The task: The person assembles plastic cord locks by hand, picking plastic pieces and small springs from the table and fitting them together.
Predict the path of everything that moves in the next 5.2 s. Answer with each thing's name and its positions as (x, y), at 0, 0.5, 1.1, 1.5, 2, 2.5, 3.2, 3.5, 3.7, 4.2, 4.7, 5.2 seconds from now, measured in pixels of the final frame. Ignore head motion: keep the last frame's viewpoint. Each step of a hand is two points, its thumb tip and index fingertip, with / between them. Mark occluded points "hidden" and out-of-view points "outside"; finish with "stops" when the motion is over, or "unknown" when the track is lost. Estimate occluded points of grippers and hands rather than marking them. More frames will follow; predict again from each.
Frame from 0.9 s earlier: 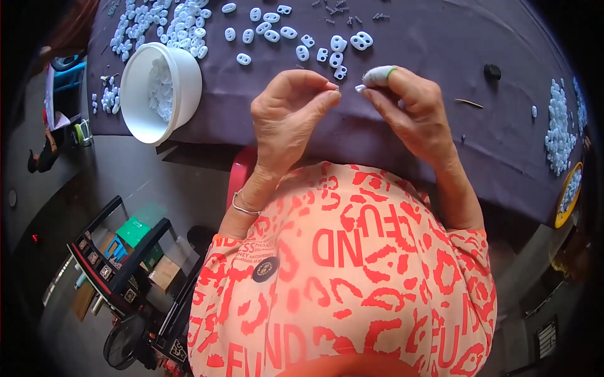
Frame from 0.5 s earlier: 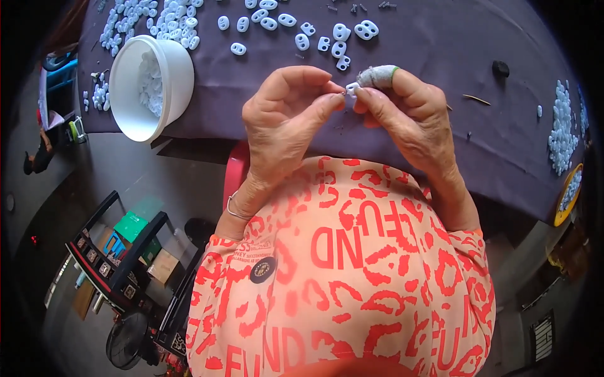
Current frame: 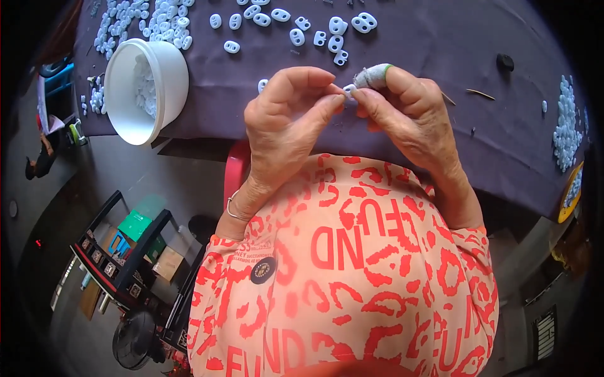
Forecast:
small white cord lock plunger: (349, 90) (346, 91) (350, 82) (349, 76) (347, 74) (348, 75) (343, 72) (350, 70) (348, 73) (342, 82) (338, 92) (333, 95)
small metal spring: (343, 94) hidden hidden hidden hidden hidden (333, 76) (340, 75) (338, 77) (332, 87) (327, 98) (324, 101)
white oval two-hole cord lock shell: (263, 86) (263, 86) (263, 86) (263, 86) (263, 86) (263, 86) (263, 86) (263, 86) (263, 86) (291, 95) (310, 104) (313, 106)
left hand: (336, 99)/(325, 78) (333, 97)/(324, 76) (333, 88)/(335, 79) (337, 81)/(337, 80) (334, 80)/(337, 80) (334, 80)/(337, 80) (316, 81)/(309, 71) (242, 92)/(233, 87) (259, 91)/(248, 86) (282, 96)/(283, 83) (297, 104)/(304, 92) (299, 105)/(306, 95)
right hand: (359, 94)/(357, 91) (353, 94)/(350, 95) (356, 85)/(352, 86) (355, 78)/(351, 82) (353, 76)/(349, 79) (354, 77)/(350, 80) (349, 72)/(345, 75) (355, 70)/(350, 71) (354, 74)/(349, 75) (350, 81)/(346, 83) (342, 93)/(343, 97) (339, 95)/(340, 99)

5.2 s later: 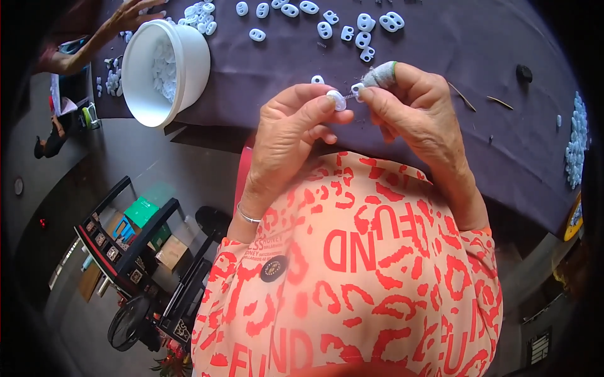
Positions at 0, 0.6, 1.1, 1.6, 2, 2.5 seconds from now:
left hand: (323, 97)/(330, 89) (325, 99)/(331, 92) (331, 101)/(334, 93) (334, 100)/(335, 94) stops
right hand: (364, 91)/(364, 95) (359, 95)/(361, 97) (356, 97)/(358, 102) stops

